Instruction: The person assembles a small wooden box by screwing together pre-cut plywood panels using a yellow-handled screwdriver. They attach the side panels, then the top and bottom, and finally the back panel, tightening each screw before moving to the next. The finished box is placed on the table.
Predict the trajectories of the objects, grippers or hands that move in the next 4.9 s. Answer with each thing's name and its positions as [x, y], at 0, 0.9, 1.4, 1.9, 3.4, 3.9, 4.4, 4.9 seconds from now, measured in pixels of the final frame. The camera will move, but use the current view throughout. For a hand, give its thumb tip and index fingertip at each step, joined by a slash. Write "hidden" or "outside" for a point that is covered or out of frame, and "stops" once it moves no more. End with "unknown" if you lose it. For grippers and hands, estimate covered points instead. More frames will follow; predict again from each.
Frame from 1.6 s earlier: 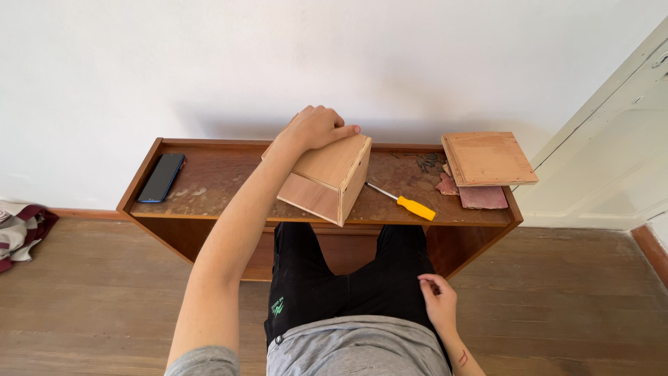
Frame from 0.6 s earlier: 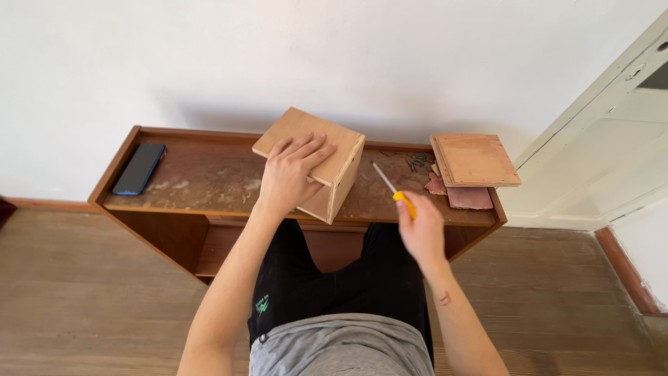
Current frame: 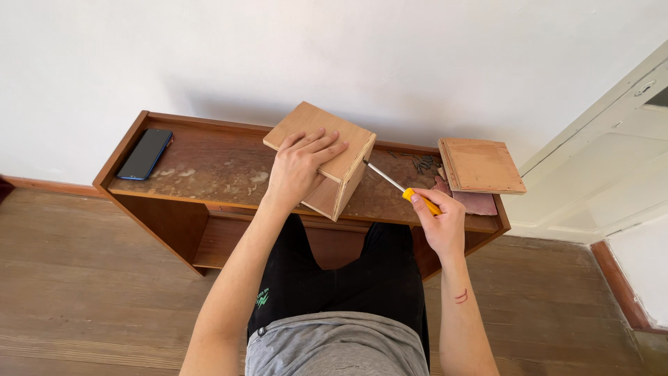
yellow-handled screwdriver: [406, 192] [420, 190] [419, 184] [425, 185] stops
left hand: [331, 166]/[345, 147] [328, 166]/[344, 148] [326, 166]/[345, 148] [325, 166]/[346, 150] [316, 164]/[349, 146] stops
right hand: [414, 194]/[412, 190] [418, 186]/[407, 188] [413, 188]/[403, 193] [423, 180]/[409, 192] [420, 192]/[417, 177] [420, 193]/[416, 181] [423, 185]/[410, 187] [422, 181]/[413, 193]

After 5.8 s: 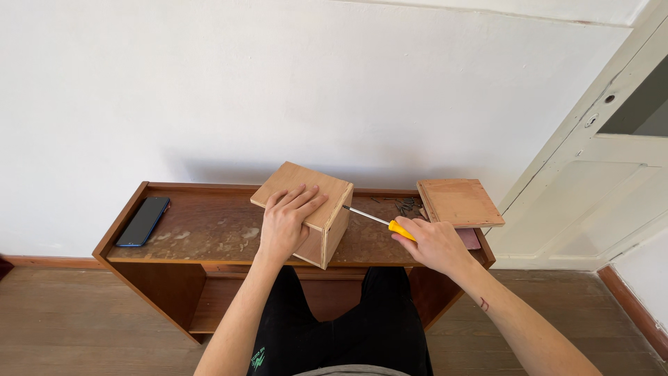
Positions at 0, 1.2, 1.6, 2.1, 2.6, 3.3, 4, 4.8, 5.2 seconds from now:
right hand: [398, 235]/[395, 220] [395, 234]/[391, 230] [399, 234]/[395, 220] [398, 233]/[396, 224] [399, 231]/[392, 232] [401, 235]/[395, 222] [401, 229]/[392, 232] [403, 236]/[397, 219] [402, 231]/[393, 237]

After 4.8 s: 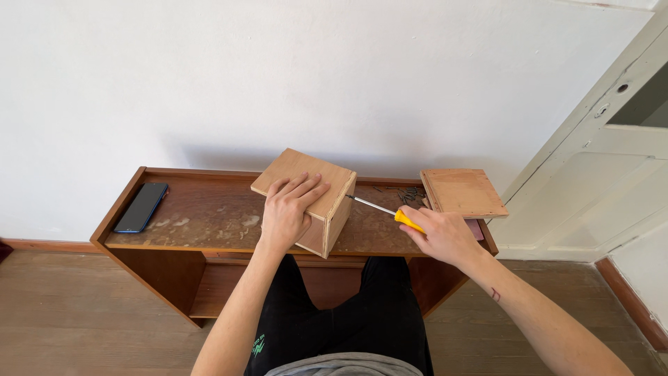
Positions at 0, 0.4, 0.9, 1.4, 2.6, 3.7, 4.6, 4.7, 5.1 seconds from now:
right hand: [405, 227]/[399, 210] [405, 222]/[395, 228] [405, 219]/[395, 228] [407, 214]/[395, 229] [406, 221]/[395, 228] [405, 226]/[402, 214] [407, 223]/[400, 229] [406, 226]/[403, 216] [412, 219]/[406, 216]

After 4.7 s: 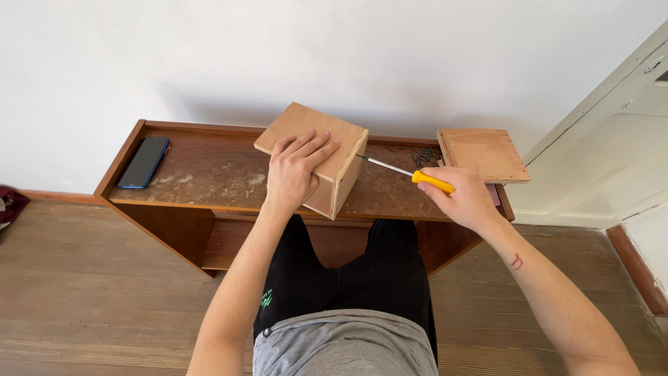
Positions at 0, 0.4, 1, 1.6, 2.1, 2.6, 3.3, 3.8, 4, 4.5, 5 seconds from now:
right hand: [421, 187]/[419, 176] [429, 179]/[421, 176] [420, 190]/[419, 174] [420, 189]/[420, 178] [421, 188]/[419, 174] [424, 187]/[418, 172] [421, 192]/[422, 178] [427, 187]/[427, 174] [433, 172]/[423, 194] [420, 188]/[422, 173] [428, 187]/[426, 169]

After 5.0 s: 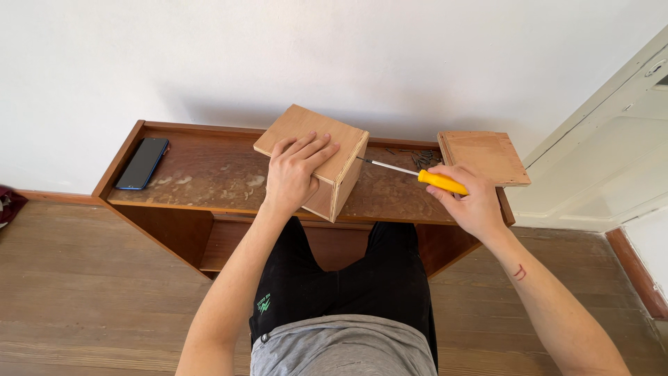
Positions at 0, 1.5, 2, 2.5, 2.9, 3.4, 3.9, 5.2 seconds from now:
yellow-handled screwdriver: [420, 174] [418, 184] [419, 188] [407, 188] [407, 188] [407, 188] [407, 188] [405, 179]
left hand: [307, 167]/[337, 148] [306, 169]/[338, 147] [307, 168]/[338, 146] [307, 165]/[338, 146] [306, 167]/[337, 147] [306, 170]/[336, 147] [308, 171]/[336, 147] [343, 142]/[357, 142]
right hand: [429, 189]/[427, 171] [425, 195]/[423, 181] [422, 195]/[425, 188] [390, 175]/[391, 169] [363, 163]/[362, 167] [414, 153]/[415, 154] [413, 171]/[417, 169] [413, 186]/[414, 180]

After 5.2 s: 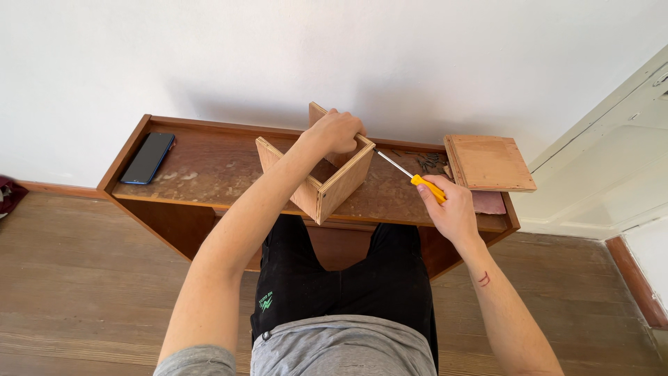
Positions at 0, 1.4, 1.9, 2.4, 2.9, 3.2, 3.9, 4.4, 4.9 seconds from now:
left hand: [348, 141]/[362, 141] [338, 190]/[327, 184] stops

